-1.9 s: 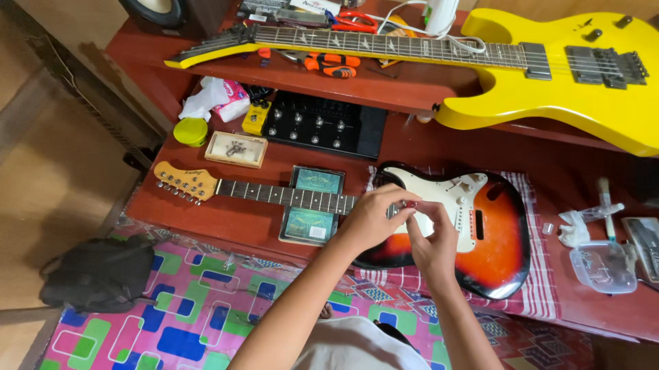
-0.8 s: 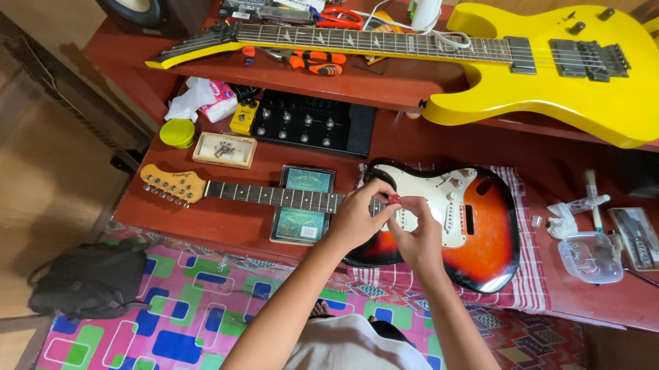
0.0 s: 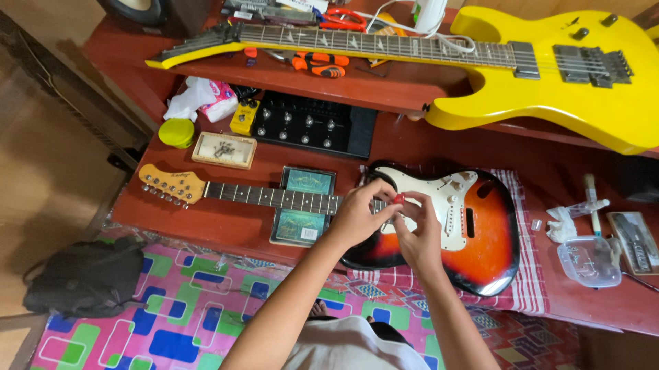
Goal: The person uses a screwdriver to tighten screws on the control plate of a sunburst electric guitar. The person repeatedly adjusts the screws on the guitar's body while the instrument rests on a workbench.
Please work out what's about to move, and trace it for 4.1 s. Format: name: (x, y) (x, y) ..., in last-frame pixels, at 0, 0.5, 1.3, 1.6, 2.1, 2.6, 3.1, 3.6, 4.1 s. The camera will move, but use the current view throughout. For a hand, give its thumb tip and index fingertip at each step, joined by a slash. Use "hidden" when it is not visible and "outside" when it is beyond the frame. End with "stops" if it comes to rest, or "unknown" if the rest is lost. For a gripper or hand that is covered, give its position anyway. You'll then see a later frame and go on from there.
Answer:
small red-handled screwdriver: (397, 198) (363, 198) (427, 237) (505, 266) (499, 276) (430, 194) (431, 182) (443, 181) hidden
sunburst electric guitar: (411, 217) (411, 217) (411, 217) (411, 217) (411, 217) (433, 227) (423, 221) (429, 228) (418, 218)
left hand: (399, 208)/(399, 194) (372, 201)/(375, 199) (445, 242)/(447, 237) (519, 274)/(516, 272) (503, 279)/(503, 277) (434, 195)/(427, 178) (435, 182)/(433, 179) (448, 184)/(444, 178) (363, 224)/(367, 202)
right hand: (393, 215)/(402, 195) (382, 240)/(386, 234) (450, 241)/(448, 242) (551, 282)/(549, 274) (603, 266)/(604, 260) (505, 225)/(514, 224) (512, 215)/(512, 229) (518, 228)/(507, 235) (504, 216)/(507, 242)

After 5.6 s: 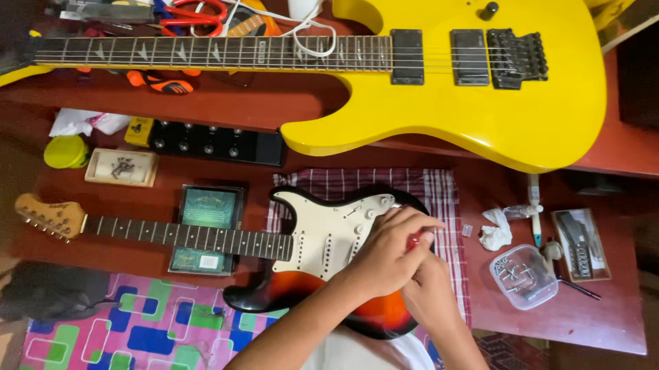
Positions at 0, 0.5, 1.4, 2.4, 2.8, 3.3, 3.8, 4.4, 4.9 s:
small red-handled screwdriver: (414, 242) (436, 196) (420, 188) (414, 183) (417, 187) (416, 182) (412, 187) (412, 197) (412, 199)
left hand: (428, 236)/(443, 226) (383, 199)/(391, 197) (396, 175)/(405, 163) (422, 187)/(432, 173) (423, 188)/(431, 179) (427, 182)/(437, 162) (410, 189)/(427, 175) (382, 198)/(381, 190) (409, 207)/(424, 183)
right hand: (403, 262)/(400, 269) (426, 193)/(418, 202) (408, 191)/(406, 204) (412, 187)/(419, 180) (412, 188)/(419, 182) (417, 182)/(426, 178) (404, 189)/(409, 182) (406, 196)/(416, 194) (409, 202)/(420, 185)

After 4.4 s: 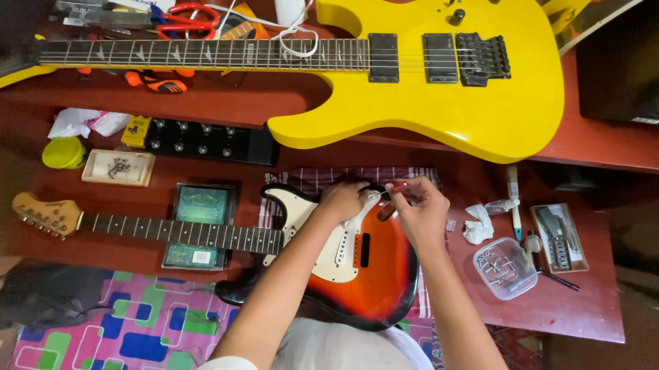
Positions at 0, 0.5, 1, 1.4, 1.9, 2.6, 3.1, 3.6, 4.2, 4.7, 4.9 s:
left hand: (368, 192)/(368, 186) (390, 197)/(403, 174) (404, 189)/(410, 170) (397, 192)/(408, 178) (398, 184)/(406, 175) (398, 180)/(404, 166) (399, 189)/(402, 167) (409, 190)/(413, 169) (401, 189)/(408, 175) (400, 188)/(408, 177) (407, 190)/(394, 180)
right hand: (389, 187)/(398, 186) (391, 193)/(401, 177) (392, 190)/(400, 174) (394, 193)/(408, 180) (393, 189)/(402, 179) (392, 185)/(404, 171) (386, 189)/(390, 179) (396, 188)/(404, 172) (399, 191)/(407, 182) (399, 192)/(402, 188) (392, 193)/(395, 183)

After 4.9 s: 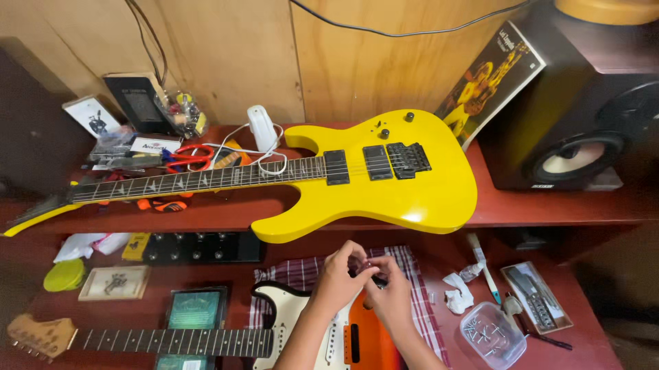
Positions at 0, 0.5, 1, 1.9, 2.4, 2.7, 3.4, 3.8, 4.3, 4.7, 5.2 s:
left hand: (375, 270)/(363, 262) (368, 270)/(372, 249) (372, 271)/(378, 260) (367, 270)/(371, 258) (373, 277)/(367, 263) (370, 273)/(368, 261) (366, 263)/(370, 255) (370, 270)/(369, 260) (371, 271)/(368, 260) (367, 263)/(369, 244) (369, 265)/(374, 252)
right hand: (365, 274)/(367, 264) (369, 270)/(367, 266) (373, 272)/(378, 258) (364, 276)/(366, 265) (365, 277)/(368, 266) (367, 276)/(368, 262) (367, 269)/(375, 252) (365, 270)/(374, 252) (363, 273)/(366, 261) (364, 271)/(369, 260) (366, 270)/(372, 255)

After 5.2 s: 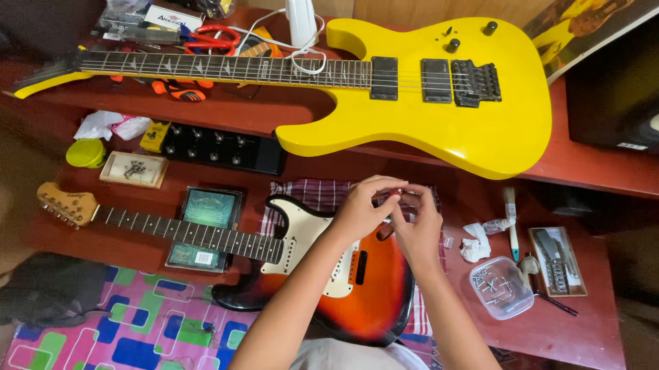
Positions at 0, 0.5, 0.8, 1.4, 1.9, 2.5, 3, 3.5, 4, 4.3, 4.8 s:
small red-handled screwdriver: (396, 192) (398, 192) (402, 191) (393, 194) (397, 191) (403, 194) (410, 200) (379, 264) (384, 257) (387, 253) (392, 246)
left hand: (398, 197)/(407, 184) (398, 199)/(401, 186) (399, 196)/(405, 186) (400, 202)/(399, 187) (401, 199)/(405, 182) (406, 203)/(406, 185) (401, 200)/(406, 186) (359, 217)/(370, 202) (358, 294)/(360, 278) (359, 283)/(357, 286) (388, 243)/(382, 252)
right hand: (393, 201)/(403, 187) (393, 202)/(400, 190) (397, 198)/(407, 185) (393, 203)/(399, 193) (395, 200)/(399, 188) (397, 204)/(402, 185) (405, 208)/(401, 192) (407, 223)/(412, 217) (368, 256)/(373, 255) (369, 257)/(372, 254) (383, 254)/(392, 239)

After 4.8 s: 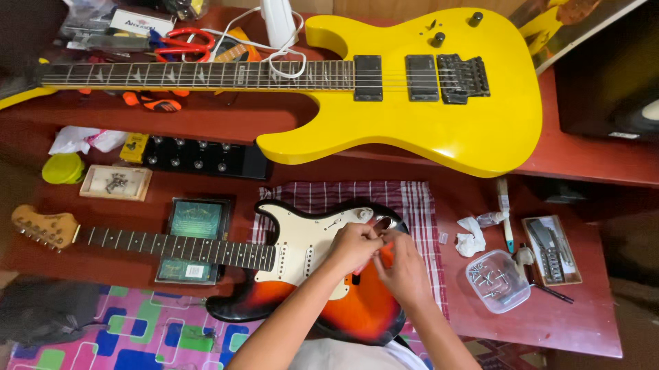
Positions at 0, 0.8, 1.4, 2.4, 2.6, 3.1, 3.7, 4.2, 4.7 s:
small red-handled screwdriver: (385, 245) (403, 206) (395, 211) (511, 266) (521, 267) (537, 314) (533, 304) (461, 300) (367, 202)
sunburst electric guitar: (297, 260) (297, 260) (297, 260) (297, 260) (297, 260) (297, 260) (297, 260) (297, 260) (316, 264)
left hand: (380, 242)/(375, 252) (371, 219)/(370, 211) (373, 210)/(366, 199) (495, 272)/(493, 270) (483, 269)/(484, 266) (488, 271)/(484, 279) (499, 277)/(493, 274) (414, 310)/(412, 307) (319, 227)/(321, 223)
right hand: (377, 254)/(385, 238) (397, 215)/(391, 214) (384, 219)/(382, 218) (496, 273)/(490, 276) (517, 276)/(522, 297) (535, 324)/(529, 332) (547, 317)/(525, 303) (469, 315)/(463, 304) (360, 198)/(358, 204)

